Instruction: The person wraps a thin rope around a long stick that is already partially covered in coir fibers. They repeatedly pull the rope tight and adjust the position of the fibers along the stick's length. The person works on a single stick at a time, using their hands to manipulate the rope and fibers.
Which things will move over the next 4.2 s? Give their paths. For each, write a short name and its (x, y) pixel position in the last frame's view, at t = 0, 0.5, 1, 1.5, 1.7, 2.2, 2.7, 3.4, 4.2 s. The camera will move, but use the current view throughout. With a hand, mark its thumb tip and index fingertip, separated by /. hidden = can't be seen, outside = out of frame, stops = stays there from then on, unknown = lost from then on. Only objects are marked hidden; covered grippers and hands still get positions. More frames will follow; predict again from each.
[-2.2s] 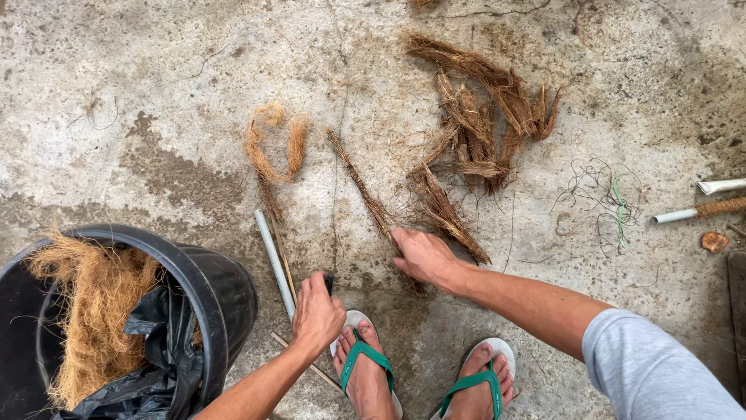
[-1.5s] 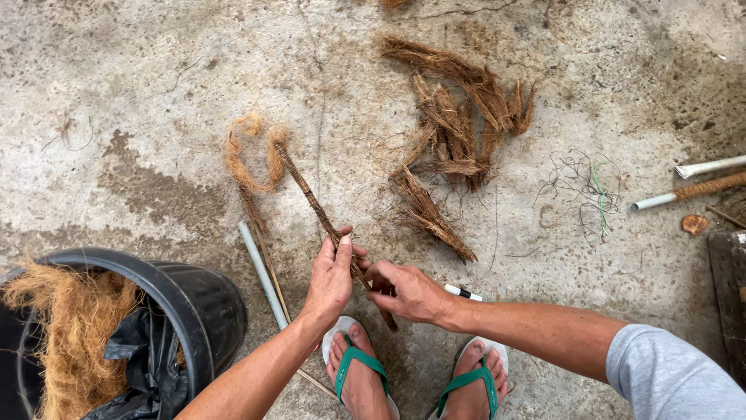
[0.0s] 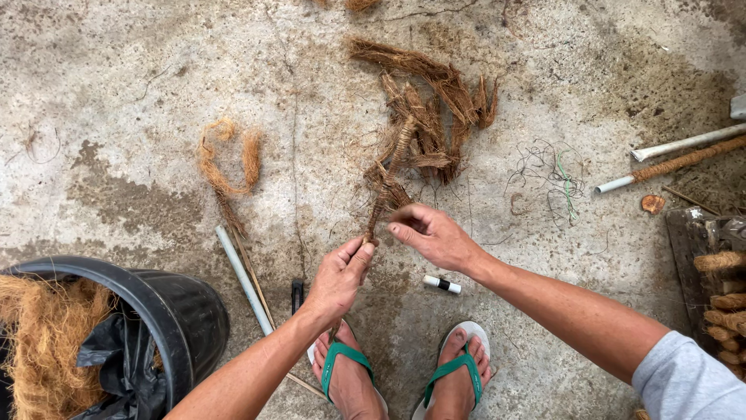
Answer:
stick partly wrapped in coir: (372, 228) (355, 238) (375, 249) (373, 264) (371, 265) (372, 269) (378, 282) (398, 315) (358, 266)
short white tube spool of black thread: (442, 283) (431, 284) (389, 268) (435, 208) (432, 215) (436, 213) (435, 231) (434, 239) (427, 282)
left hand: (371, 249)/(380, 249) (359, 245)/(369, 251) (375, 260)/(391, 269) (379, 267)/(386, 280) (376, 266)/(383, 281) (370, 264)/(378, 286) (388, 287)/(373, 295) (399, 325)/(383, 320) (367, 266)/(352, 284)
right hand: (392, 230)/(392, 226) (435, 290)/(431, 275) (387, 273)/(380, 258) (429, 209)/(423, 203) (425, 221)/(420, 219) (419, 231)/(419, 223) (408, 254)/(421, 250) (420, 269)/(440, 251) (405, 291)/(432, 284)

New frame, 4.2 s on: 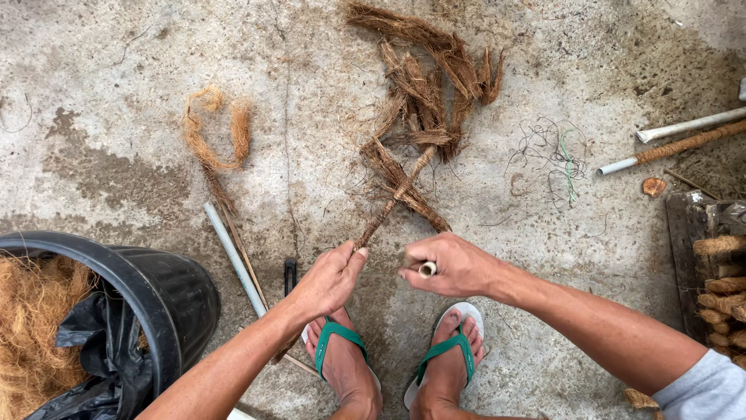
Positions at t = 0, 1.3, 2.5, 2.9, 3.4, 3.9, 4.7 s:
stick partly wrapped in coir: (356, 250) (387, 268) (355, 255) (388, 297) (405, 294) (352, 234) (370, 268)
short white tube spool of black thread: (429, 270) (423, 266) (412, 339) (423, 287) (437, 229) (431, 275) (407, 293)
left hand: (366, 250)/(349, 268) (390, 279)/(378, 290) (361, 260)/(346, 265) (390, 303)/(372, 301) (401, 307)/(383, 310) (348, 234)/(353, 256) (375, 274)/(370, 275)
right hand: (405, 277)/(433, 270) (401, 277)/(423, 289) (413, 328)/(424, 320) (411, 276)/(434, 273) (416, 245)/(443, 244) (407, 278)/(437, 283) (405, 280)/(419, 273)

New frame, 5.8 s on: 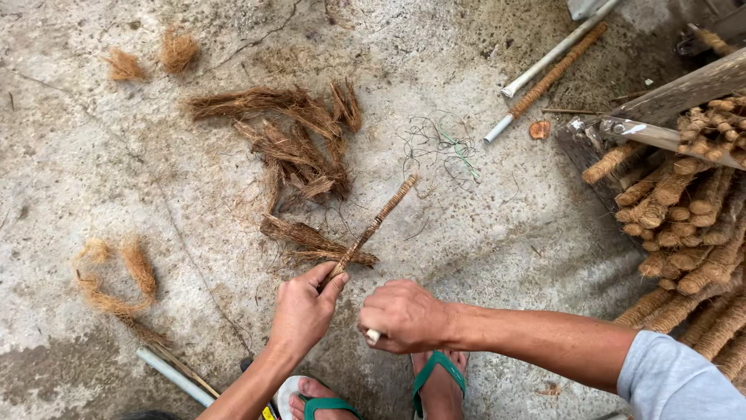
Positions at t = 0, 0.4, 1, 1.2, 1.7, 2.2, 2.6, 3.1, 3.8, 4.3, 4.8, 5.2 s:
stick partly wrapped in coir: (339, 268) (339, 310) (335, 312) (331, 318) (327, 324) (331, 319) (328, 321) (339, 288) (344, 264) (391, 252) (409, 276) (412, 281)
short white tube spool of black thread: (374, 334) (375, 347) (380, 353) (384, 341) (381, 287) (375, 290) (373, 289) (388, 264) (394, 246) (419, 237) (431, 257) (435, 262)
long piece of brown coconut husk: (315, 241) (315, 241) (315, 241) (315, 241) (315, 241) (315, 241) (315, 241) (315, 241) (323, 245) (321, 244) (316, 270) (317, 273)
left hand: (343, 279)/(335, 269) (343, 299)/(344, 294) (346, 307)/(341, 291) (350, 305)/(341, 293) (344, 303)/(344, 294) (346, 303)/(350, 293) (348, 305)/(349, 295) (248, 282)/(242, 276) (313, 257)/(309, 274) (317, 272)/(331, 239) (317, 284)/(317, 270) (324, 294)/(318, 278)
right hand: (366, 330)/(380, 325) (368, 329)/(379, 326) (373, 332)/(386, 324) (359, 333)/(383, 331) (357, 288)/(351, 280) (351, 294)/(342, 286) (355, 290)/(353, 292) (371, 262)/(372, 267) (383, 249)/(391, 260) (407, 241)/(426, 252) (419, 263)/(427, 271) (417, 264)/(428, 269)

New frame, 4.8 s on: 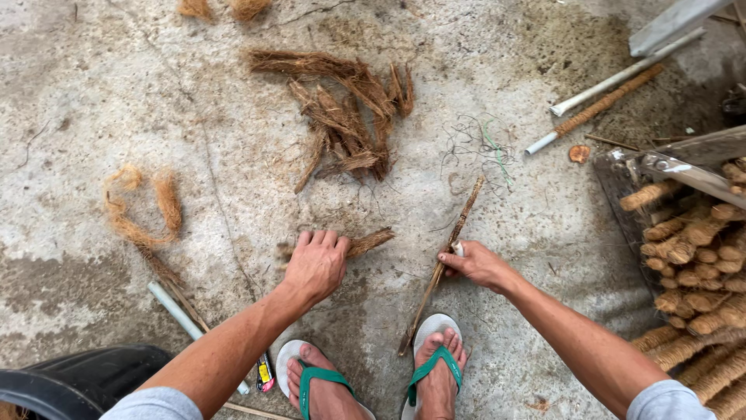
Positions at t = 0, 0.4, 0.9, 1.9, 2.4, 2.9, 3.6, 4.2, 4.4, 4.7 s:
short white tube spool of black thread: (457, 251) (460, 256) (463, 260) (476, 270) (474, 270) (480, 270) (470, 258) stops
long piece of brown coconut husk: (336, 247) (338, 252) (338, 253) (340, 250) (336, 249) (333, 249) (358, 249) (353, 234) (357, 238) (366, 241)
small dark chunk of coconut husk: hidden hidden hidden hidden hidden hidden hidden (401, 228) (391, 207) (404, 201)
left hand: (339, 260)/(340, 246) (345, 271)/(340, 255) (344, 271)/(338, 253) (341, 260)/(329, 253) (335, 255)/(328, 257) (327, 246)/(329, 247) (348, 236)/(360, 245) (357, 243)/(353, 231) (363, 246)/(357, 234) (363, 246)/(369, 240)
right hand: (439, 257)/(445, 267) (437, 258)/(446, 264) (441, 257)/(448, 260) (475, 255)/(468, 257) (470, 258)/(467, 253) (476, 261)/(506, 247) (381, 255)/(383, 215) (390, 219)/(394, 200) (382, 217)/(395, 188) (373, 224)/(371, 217)

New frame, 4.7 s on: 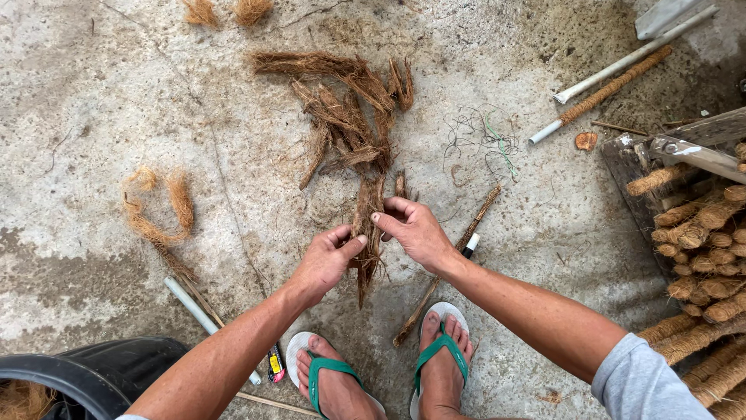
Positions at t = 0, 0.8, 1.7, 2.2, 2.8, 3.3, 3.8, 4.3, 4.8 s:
long piece of brown coconut husk: (368, 233) (379, 243) (413, 235) (414, 215) (405, 222) (370, 208) stops
thin strip of coconut husk: hidden (351, 252) (311, 217) (279, 221) stops
short strip of coconut husk: hidden hidden (349, 236) (349, 236) (345, 231) (352, 232) (370, 245) stops
left hand: (366, 238)/(372, 233) (360, 224)/(363, 224) (318, 222)/(325, 221) (307, 223)/(289, 197) (341, 251)/(337, 252) (353, 248)/(351, 245) (362, 231)/(359, 231) (364, 229)/(366, 232) (363, 225)/(365, 231)
right hand: (375, 217)/(374, 211) (379, 223)/(373, 222) (390, 224)/(388, 219) (406, 191)/(404, 181) (400, 207)/(406, 188) (369, 232)/(370, 204) (372, 235)/(374, 225) (376, 229)/(372, 226) (376, 224)/(376, 229)

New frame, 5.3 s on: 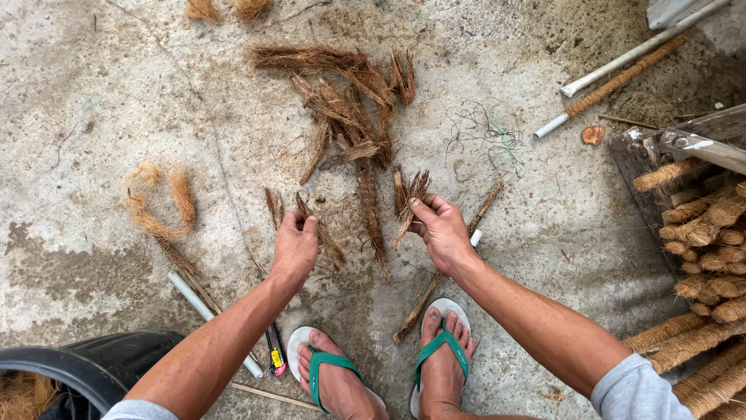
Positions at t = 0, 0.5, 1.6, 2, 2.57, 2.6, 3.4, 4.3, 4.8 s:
small tuft of coir fibers: (411, 208) (396, 213) hidden hidden (438, 219) (435, 217) (420, 249) (441, 281) (443, 278)
left hand: (311, 220)/(310, 220) (355, 208)/(354, 197) (457, 165)/(438, 133) (407, 148)/(395, 135) (442, 205)/(441, 192) (440, 203)/(438, 190) (423, 254)/(421, 252) (435, 279)/(433, 272) (440, 271)/(436, 263)
right hand: (416, 202)/(412, 202) (396, 219)/(388, 209) (504, 158)/(457, 136) (466, 190)/(427, 171) (480, 165)/(441, 159) (476, 167)/(435, 164) (481, 219)/(478, 215) (450, 278)/(448, 283) (449, 271)/(447, 275)

